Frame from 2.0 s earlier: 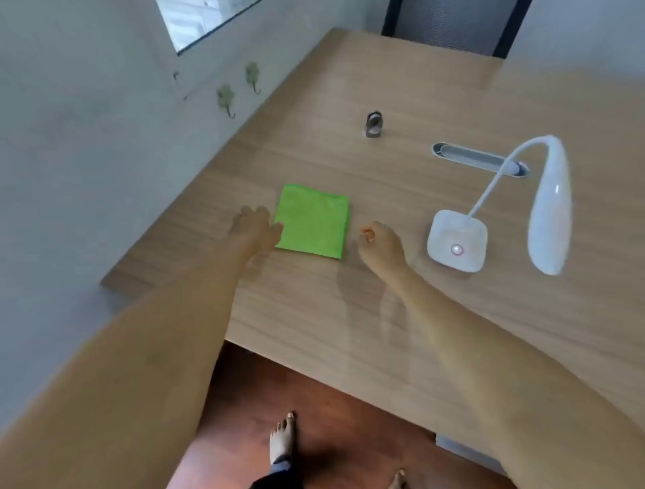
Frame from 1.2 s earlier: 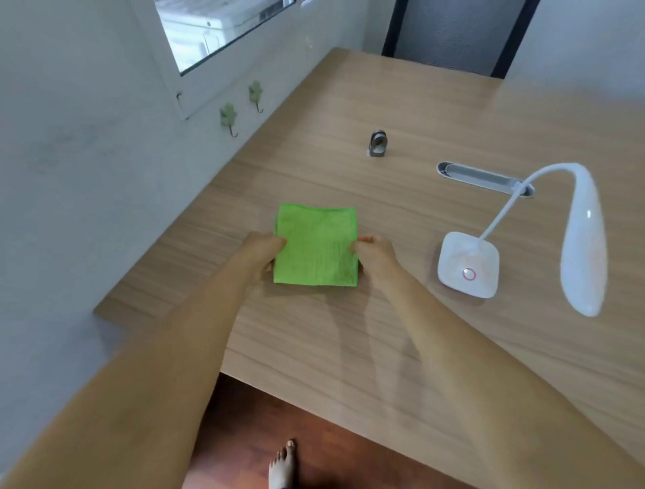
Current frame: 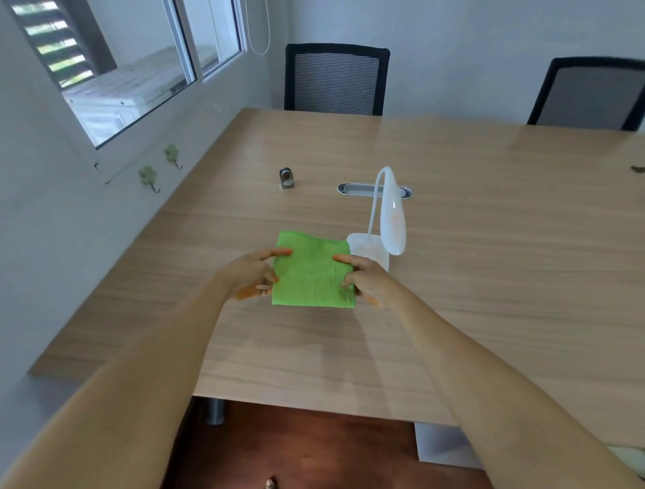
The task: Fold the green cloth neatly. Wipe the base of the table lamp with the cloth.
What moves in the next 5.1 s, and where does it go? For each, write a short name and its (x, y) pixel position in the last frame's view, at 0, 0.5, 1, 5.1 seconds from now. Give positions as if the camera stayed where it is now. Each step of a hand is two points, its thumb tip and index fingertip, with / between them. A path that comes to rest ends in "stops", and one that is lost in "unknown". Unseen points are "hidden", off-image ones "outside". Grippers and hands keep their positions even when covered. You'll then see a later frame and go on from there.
green cloth: (313, 271) (318, 295) (329, 295) hidden
left hand: (273, 282)/(294, 255) (295, 292)/(289, 281) (306, 290)/(295, 293) unknown
right hand: (342, 285)/(331, 259) (348, 287)/(351, 292) (352, 277)/(354, 275) unknown

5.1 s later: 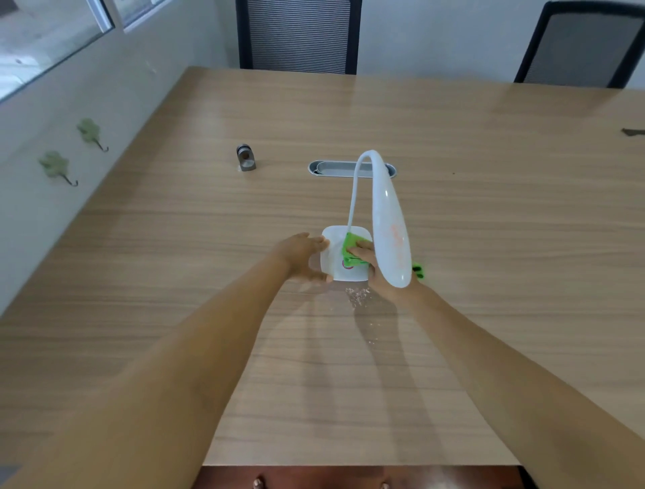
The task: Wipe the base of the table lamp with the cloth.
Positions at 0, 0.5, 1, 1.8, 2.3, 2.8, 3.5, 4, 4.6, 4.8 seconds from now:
green cloth: hidden (360, 251) (377, 277) (373, 249) (369, 256) (374, 255) (368, 272) (362, 270) (366, 278) (364, 246)

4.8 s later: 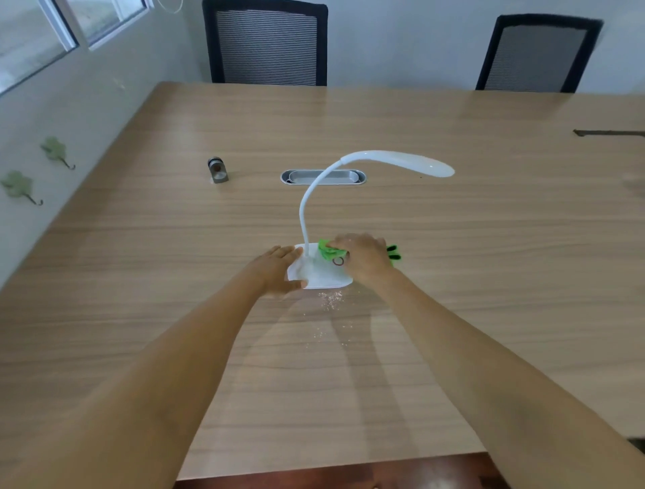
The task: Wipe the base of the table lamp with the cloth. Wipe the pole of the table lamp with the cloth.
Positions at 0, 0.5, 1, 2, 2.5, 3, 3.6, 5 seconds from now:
green cloth: (335, 251) (341, 264) (339, 262) (334, 297) (340, 287) (394, 269) (477, 170) (417, 139)
left hand: (304, 282)/(297, 244) (305, 283)/(297, 244) (306, 282)/(298, 244) (299, 286)/(293, 246) (298, 285)/(291, 246) (301, 185)/(296, 163) (371, 176)/(358, 138) (364, 181)/(358, 148)
right hand: (350, 254)/(327, 242) (343, 246)/(333, 235) (347, 244)/(341, 235) (353, 304)/(320, 287) (359, 295)/(331, 275) (424, 281)/(394, 257) (509, 203)/(488, 159) (441, 161)/(416, 126)

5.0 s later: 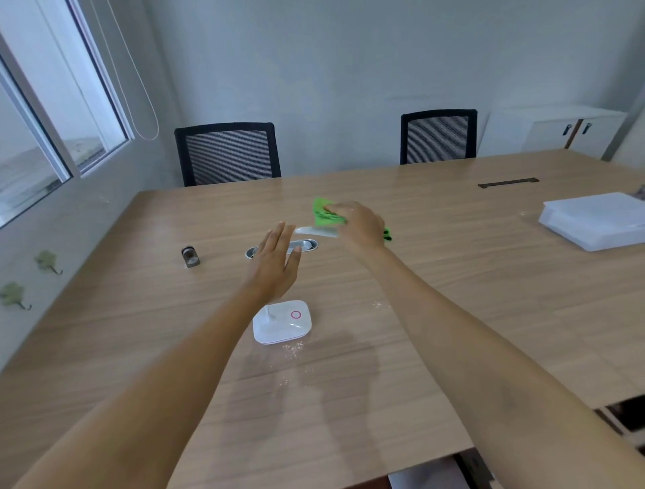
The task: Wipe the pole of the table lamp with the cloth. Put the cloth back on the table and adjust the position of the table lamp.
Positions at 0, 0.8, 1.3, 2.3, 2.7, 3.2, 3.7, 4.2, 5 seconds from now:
green cloth: (328, 214) (357, 233) (367, 242) (353, 229) (340, 231) (355, 240) (327, 327) (192, 362) (127, 399)
left hand: (296, 247)/(290, 225) (296, 247)/(291, 225) (295, 247)/(289, 224) (294, 247)/(291, 225) (295, 247)/(292, 226) (293, 246)/(291, 225) (245, 294)/(244, 270) (172, 393)/(177, 385) (92, 403)/(78, 407)
right hand: (346, 226)/(326, 205) (375, 248)/(360, 226) (384, 261)/(371, 235) (369, 237)/(355, 223) (362, 246)/(342, 224) (374, 263)/(360, 235) (334, 319)/(332, 313) (209, 356)/(207, 349) (170, 391)/(172, 387)

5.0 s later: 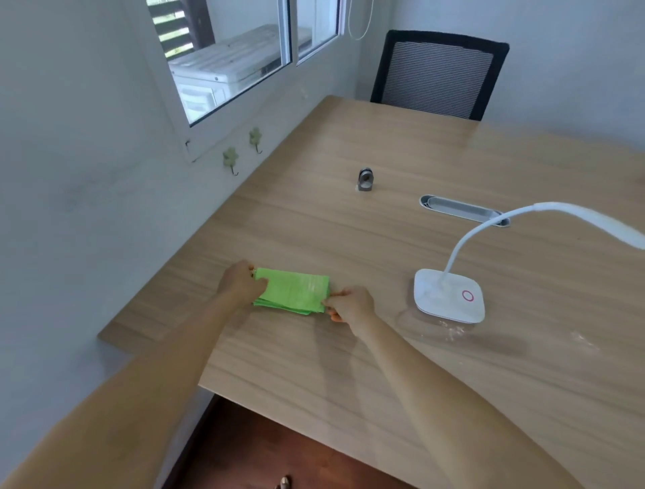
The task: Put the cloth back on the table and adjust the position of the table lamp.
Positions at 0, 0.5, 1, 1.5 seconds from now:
left hand: (266, 279)/(254, 275) (406, 291)/(405, 260) (437, 332)/(428, 299) (424, 296)/(417, 269)
right hand: (324, 304)/(330, 302) (489, 315)/(479, 299) (486, 310)/(463, 279) (475, 340)/(465, 311)

